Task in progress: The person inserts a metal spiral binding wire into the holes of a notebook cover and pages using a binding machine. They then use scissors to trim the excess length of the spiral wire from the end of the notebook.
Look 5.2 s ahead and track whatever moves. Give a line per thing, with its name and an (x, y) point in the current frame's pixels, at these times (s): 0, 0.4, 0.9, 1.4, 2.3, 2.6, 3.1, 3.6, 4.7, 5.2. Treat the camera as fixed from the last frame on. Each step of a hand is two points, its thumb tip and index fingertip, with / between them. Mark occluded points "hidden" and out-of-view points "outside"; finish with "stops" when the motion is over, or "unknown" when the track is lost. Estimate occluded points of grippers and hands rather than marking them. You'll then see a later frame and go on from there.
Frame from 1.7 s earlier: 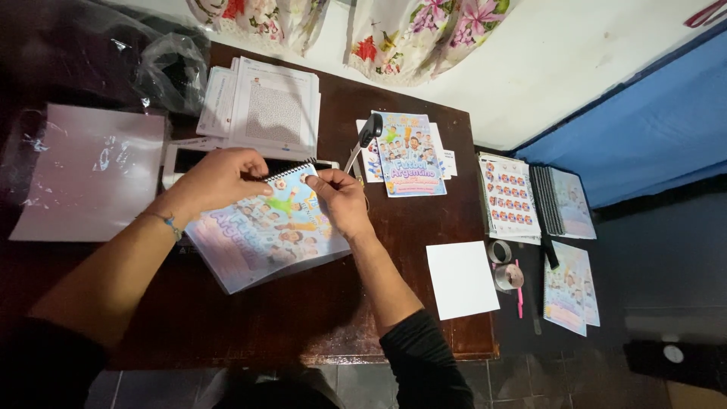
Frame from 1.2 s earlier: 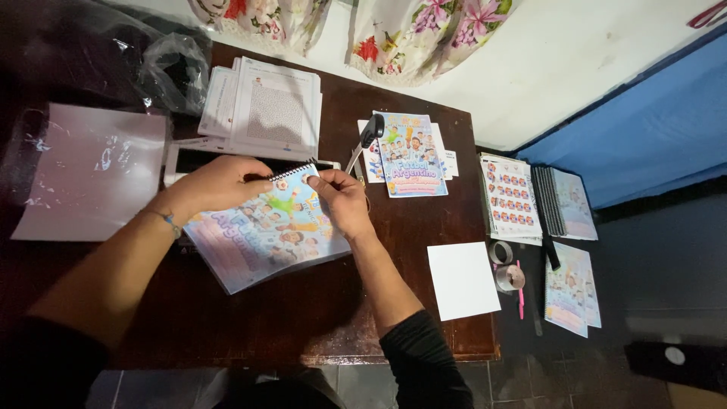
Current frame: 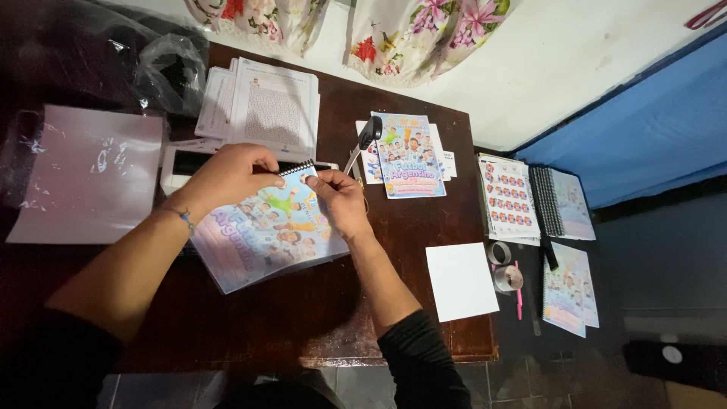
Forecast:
spiral notebook with colorful cover: (268, 229) (268, 229) (266, 224) (269, 219) (278, 207) (285, 206) (285, 209) (286, 207) (268, 210) (268, 219)
black spiral binding wire: (279, 174) (281, 174) (257, 178) (263, 170) (277, 160) (281, 159) (280, 163) (284, 161) (276, 165) (270, 163)
left hand: (280, 184)/(273, 172) (277, 182)/(275, 174) (245, 192)/(240, 183) (243, 190)/(236, 170) (232, 170)/(232, 166) (227, 177)/(221, 158) (223, 167)/(220, 161) (219, 162)/(219, 161) (232, 170)/(240, 168) (250, 175)/(253, 176)
right hand: (310, 180)/(308, 180) (311, 181)/(309, 180) (319, 176)/(315, 176) (330, 175)/(329, 173) (349, 173)/(350, 173) (354, 174)/(353, 173) (356, 177)/(357, 177) (359, 177)/(357, 177) (344, 190)/(354, 191) (268, 177)/(278, 168)

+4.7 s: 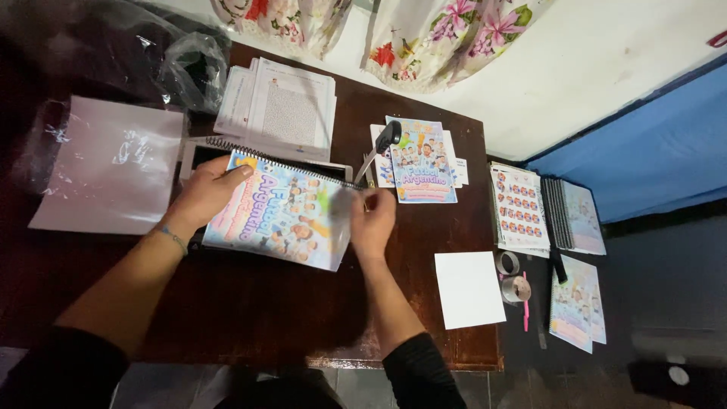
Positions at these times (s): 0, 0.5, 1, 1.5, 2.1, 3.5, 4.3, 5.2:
spiral notebook with colorful cover: (282, 210) (281, 219) (280, 220) (283, 229) (283, 238) (254, 182) (225, 174) (227, 169)
black spiral binding wire: (292, 167) (286, 164) (284, 161) (295, 166) (302, 174) (288, 212) (230, 214) (230, 214)
left hand: (249, 170)/(257, 168) (267, 176)/(269, 176) (270, 174)/(270, 173) (279, 181)/(281, 179) (288, 189)/(285, 182) (302, 182)/(290, 197) (218, 201)/(227, 196) (254, 199)/(260, 197)
right hand: (356, 194)/(366, 196) (284, 178)/(294, 170) (285, 170)/(288, 176) (285, 170)/(287, 176) (286, 171)/(288, 173) (287, 186)/(287, 179) (307, 197)/(298, 197) (316, 199)/(315, 198)

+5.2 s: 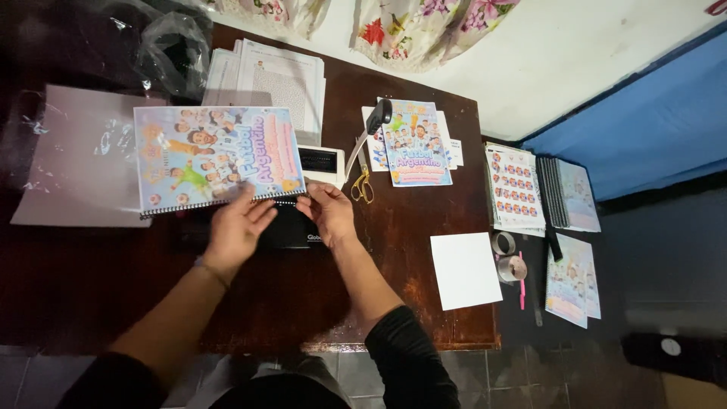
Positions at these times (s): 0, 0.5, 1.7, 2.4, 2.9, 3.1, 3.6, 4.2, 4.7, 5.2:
spiral notebook with colorful cover: (219, 157) (226, 155) (227, 153) (225, 149) (230, 159) (230, 163) (236, 158) (236, 158) (242, 161) (242, 166)
black spiral binding wire: (225, 203) (230, 200) (233, 194) (230, 192) (228, 194) (230, 199) (233, 196) (231, 193) (246, 200) (248, 202)
gold-handled scissors: (363, 174) (363, 174) (365, 181) (365, 195) (377, 202) (380, 196) (395, 207) (390, 239) (336, 256) (331, 251)
left hand: (248, 188)/(255, 185) (297, 190)/(301, 191) (300, 190)/(302, 186) (298, 188)/(299, 185) (296, 189)/(294, 185) (295, 192)/(293, 187) (296, 194)/(297, 191) (296, 193)/(296, 188) (306, 188)/(312, 186) (307, 188)/(311, 184)
right hand: (312, 186)/(312, 185) (320, 183)/(321, 192) (361, 196)/(372, 201) (364, 217)/(373, 215) (372, 219)/(382, 221) (373, 214)/(379, 219) (398, 225)/(382, 236) (410, 266)/(382, 272) (351, 281)/(333, 296) (334, 274)/(328, 287)

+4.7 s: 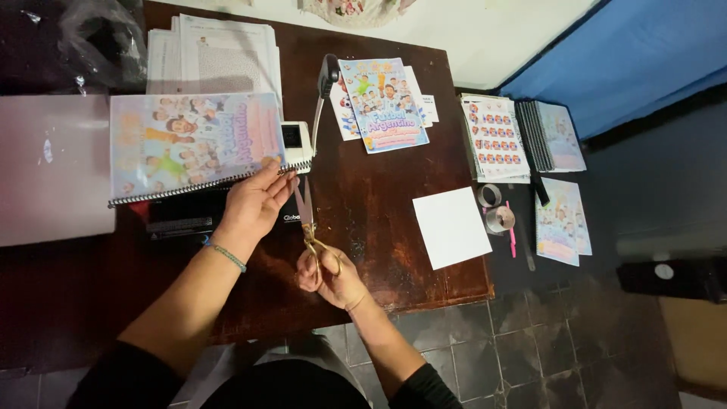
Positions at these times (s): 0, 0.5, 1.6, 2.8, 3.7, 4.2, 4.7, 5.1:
spiral notebook with colorful cover: (197, 144) (196, 149) (199, 149) (191, 144) (206, 136) stops
black spiral binding wire: (209, 185) (210, 186) (213, 186) (196, 182) (202, 173) stops
gold-handled scissors: (308, 229) (303, 225) (305, 218) (306, 215) (305, 215) (305, 211) (305, 216) (306, 209)
right hand: (330, 252)/(314, 270) (312, 248)/(310, 262) (313, 244)/(313, 251) (302, 251)/(314, 253) (304, 247)/(310, 251) (302, 243)/(309, 247) (298, 253)/(312, 252) (298, 244)/(311, 245)

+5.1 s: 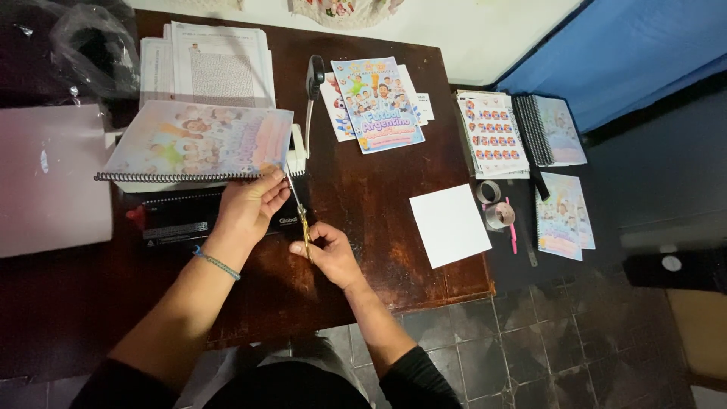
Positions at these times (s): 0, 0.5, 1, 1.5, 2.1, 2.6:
right hand: (294, 247)/(307, 247) (292, 243)/(307, 245) (298, 239)/(304, 244) (301, 233)/(304, 241) (297, 231)/(299, 242) (296, 231)/(298, 241)

